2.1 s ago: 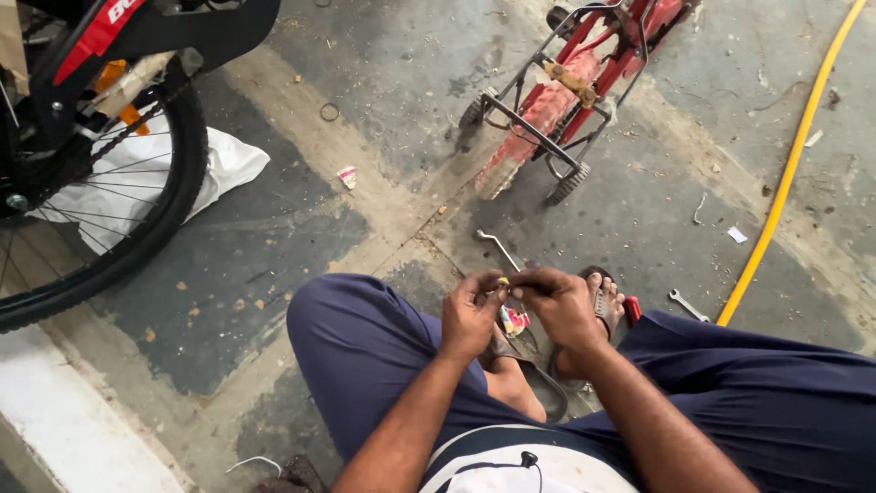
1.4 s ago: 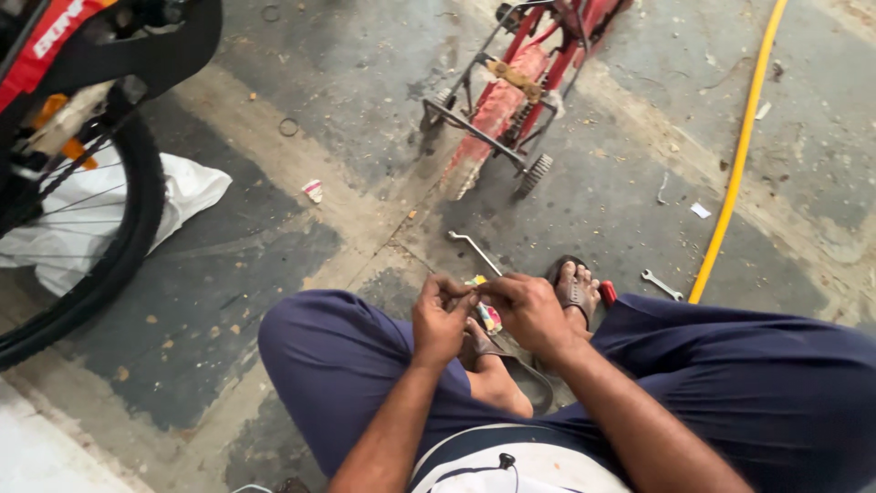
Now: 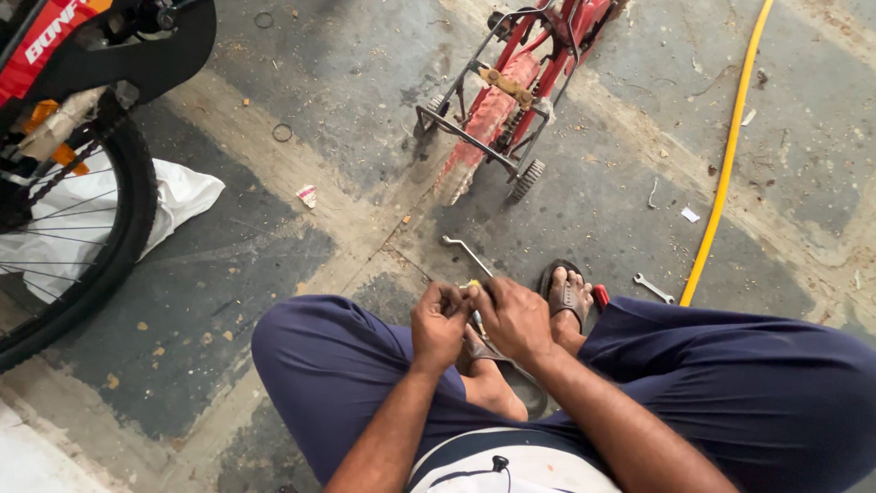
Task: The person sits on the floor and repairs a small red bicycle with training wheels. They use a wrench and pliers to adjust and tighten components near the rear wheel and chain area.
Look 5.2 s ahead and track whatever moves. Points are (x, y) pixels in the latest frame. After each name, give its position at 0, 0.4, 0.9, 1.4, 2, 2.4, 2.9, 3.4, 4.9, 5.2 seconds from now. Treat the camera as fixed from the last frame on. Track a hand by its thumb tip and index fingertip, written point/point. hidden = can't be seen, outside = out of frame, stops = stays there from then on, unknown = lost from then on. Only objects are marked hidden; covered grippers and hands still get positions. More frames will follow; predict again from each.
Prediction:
left hand: (474, 295)/(461, 302) (477, 304)/(469, 296) (435, 284)/(447, 273) (447, 290)/(456, 279) (474, 299)/(469, 281) (462, 293)/(465, 280) (464, 294)/(465, 280) (469, 300)/(472, 289) (457, 295)/(464, 296) (452, 295)/(458, 297)
right hand: (474, 289)/(488, 296) (479, 284)/(486, 303) (454, 311)/(452, 293) (456, 311)/(453, 302) (479, 288)/(472, 285) (488, 291)/(482, 277) (482, 293)/(478, 282) (480, 279)/(484, 287) (471, 311)/(465, 300) (464, 315)/(464, 302)

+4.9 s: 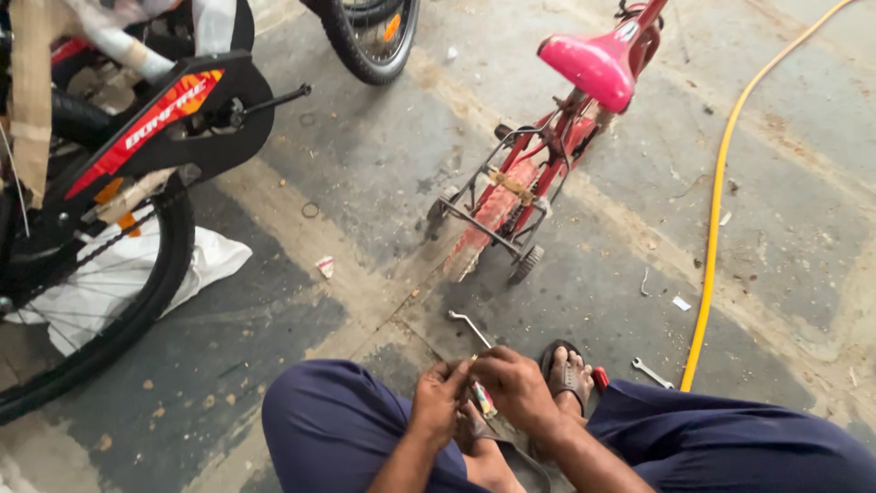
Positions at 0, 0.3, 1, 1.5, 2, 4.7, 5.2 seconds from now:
left hand: (464, 363)/(471, 364) (460, 362)/(465, 365) (465, 359)/(469, 364) (462, 360)/(466, 365) (464, 363)/(466, 365) outside outside

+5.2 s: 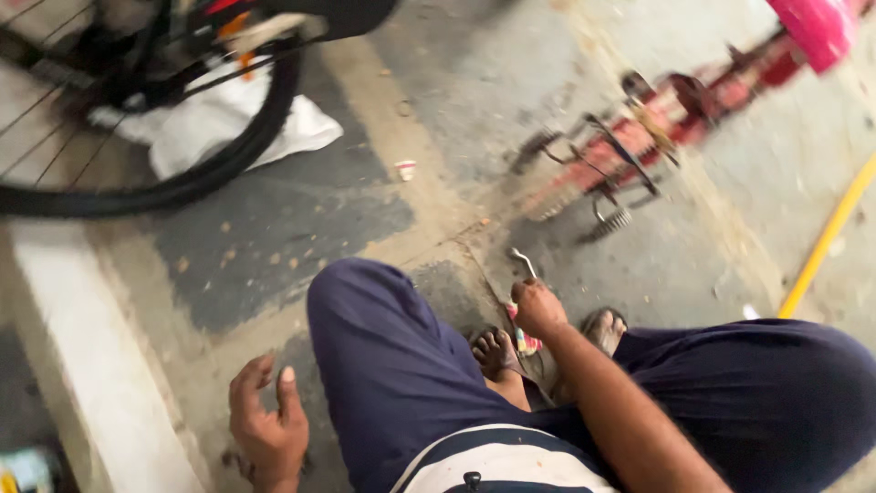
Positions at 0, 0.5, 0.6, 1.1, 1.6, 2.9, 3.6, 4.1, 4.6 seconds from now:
small red bicycle with training wheels: (691, 110) (691, 110) (691, 110) (691, 126) (639, 154) (543, 182) (510, 150) (590, 166) (617, 151)
small open-end wrench: (705, 352) (705, 352) (705, 352) (705, 352) (705, 352) (705, 352) (705, 352) (722, 295) (740, 234)
left hand: (288, 368)/(269, 359) (622, 222)/(626, 165) (689, 202)/(691, 139) (545, 231)/(523, 234) (514, 251)/(506, 238) (455, 227)/(452, 224) (405, 210)/(385, 219) (463, 201)/(470, 222) (495, 206)/(492, 206)
right hand: (518, 302)/(512, 291) (547, 308)/(546, 306) (533, 300)/(536, 298) (515, 300)/(523, 297) (499, 233)/(488, 230) (791, 253)/(798, 238) (637, 433)/(642, 432) (696, 355)/(695, 354) (713, 288)/(707, 281)

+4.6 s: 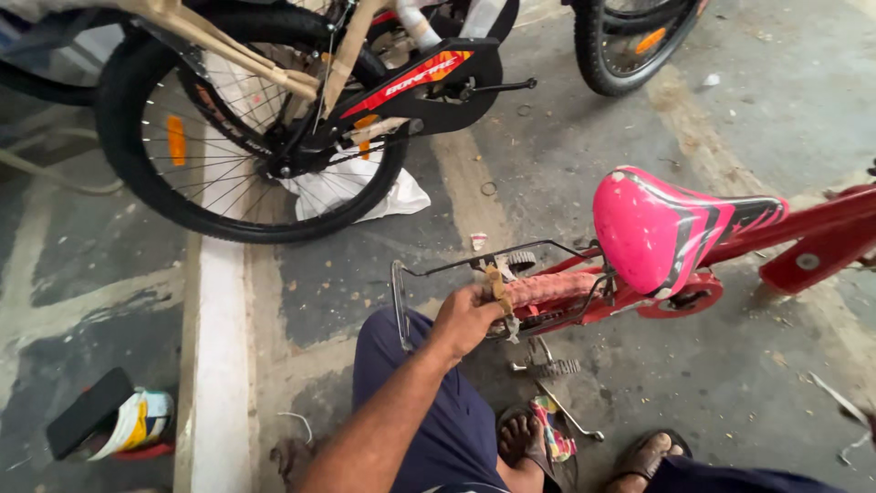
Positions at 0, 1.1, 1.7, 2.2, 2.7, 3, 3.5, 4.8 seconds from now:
small open-end wrench: (840, 398) (535, 303) (526, 336) (538, 302) (531, 299) (526, 296) (508, 353) (542, 305)
left hand: (506, 302)/(508, 300) (508, 304)/(511, 302) (507, 304)/(507, 304) (507, 303)/(509, 305) (506, 302)/(510, 303) (506, 303)/(513, 304) (509, 301)/(508, 300) (509, 309)/(523, 314)
right hand: (801, 462)/(798, 451) (553, 298)/(549, 293) (533, 349)/(527, 339) (537, 301)/(557, 280) (535, 294)/(548, 284) (543, 285)/(539, 268) (514, 350)/(510, 346) (526, 306)/(523, 311)

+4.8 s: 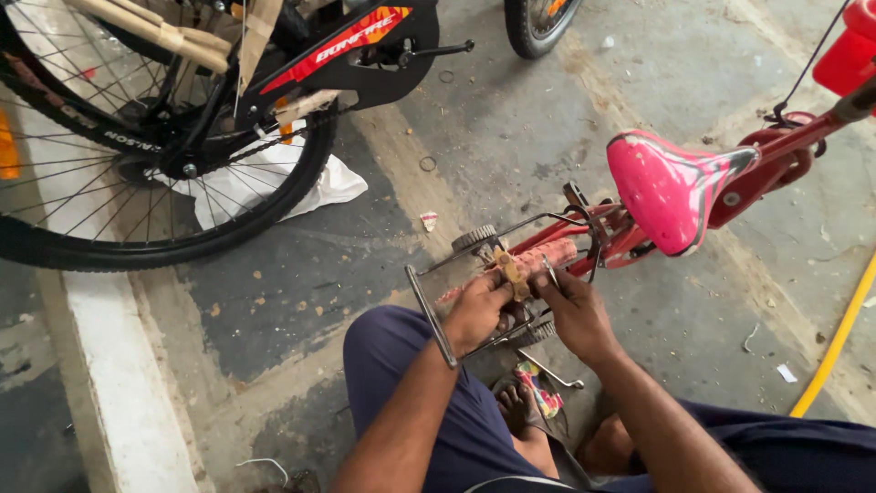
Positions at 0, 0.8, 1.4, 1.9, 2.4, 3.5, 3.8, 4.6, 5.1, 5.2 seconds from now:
small red bicycle with training wheels: (650, 226) (656, 217) (661, 217) (671, 218) (674, 214) (502, 269) (467, 281) (651, 215) (662, 211) (663, 215)
small open-end wrench: (552, 274) (533, 276) (535, 276) (529, 277) (531, 275) hidden hidden (550, 268) (546, 269) (541, 271)
left hand: (514, 284)/(528, 286) (508, 296)/(520, 276) (510, 292)/(524, 285) (501, 283)/(510, 275) (514, 288)/(522, 284) unknown
right hand: (541, 279)/(532, 284) (523, 290)/(525, 278) stops

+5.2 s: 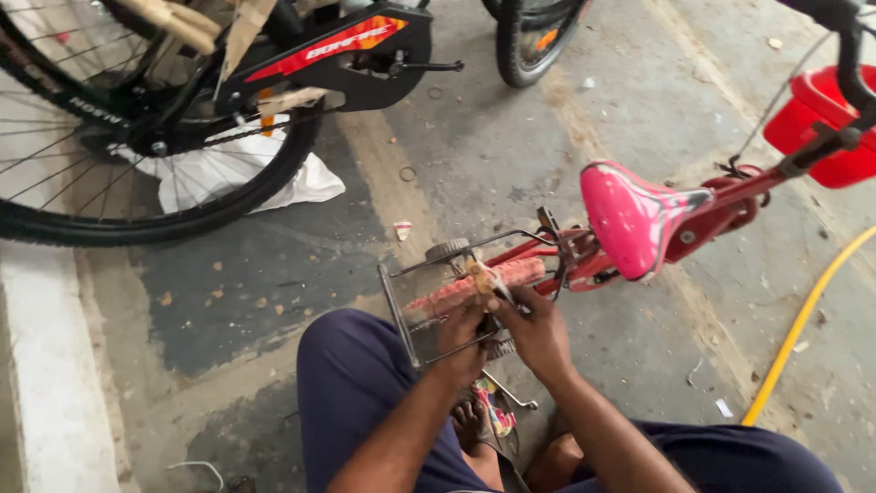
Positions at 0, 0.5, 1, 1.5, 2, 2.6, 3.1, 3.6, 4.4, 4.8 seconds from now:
small open-end wrench: (504, 290) (500, 297) (555, 321) (540, 359) (534, 358) (533, 362) (522, 384) (529, 396) (528, 400) (539, 389)
small yellowish metal fastener: hidden hidden (525, 338) (523, 364) (517, 376) (513, 363) (524, 363) (528, 373) stops
left hand: (478, 300)/(492, 299) (481, 305)/(489, 302) (476, 384)/(484, 382) (536, 379)/(529, 347) (521, 368)/(521, 347) (515, 375)/(516, 349) (514, 374)/(522, 356) (506, 382)/(523, 364) (510, 385)/(530, 362) (516, 385)/(525, 366)
right hand: (495, 304)/(501, 296) (488, 305)/(499, 294) (541, 339)/(529, 331) (532, 373)/(530, 364) (522, 378)/(521, 356) (524, 371)/(530, 356) (531, 386)/(536, 364) (545, 393)/(540, 373) stops

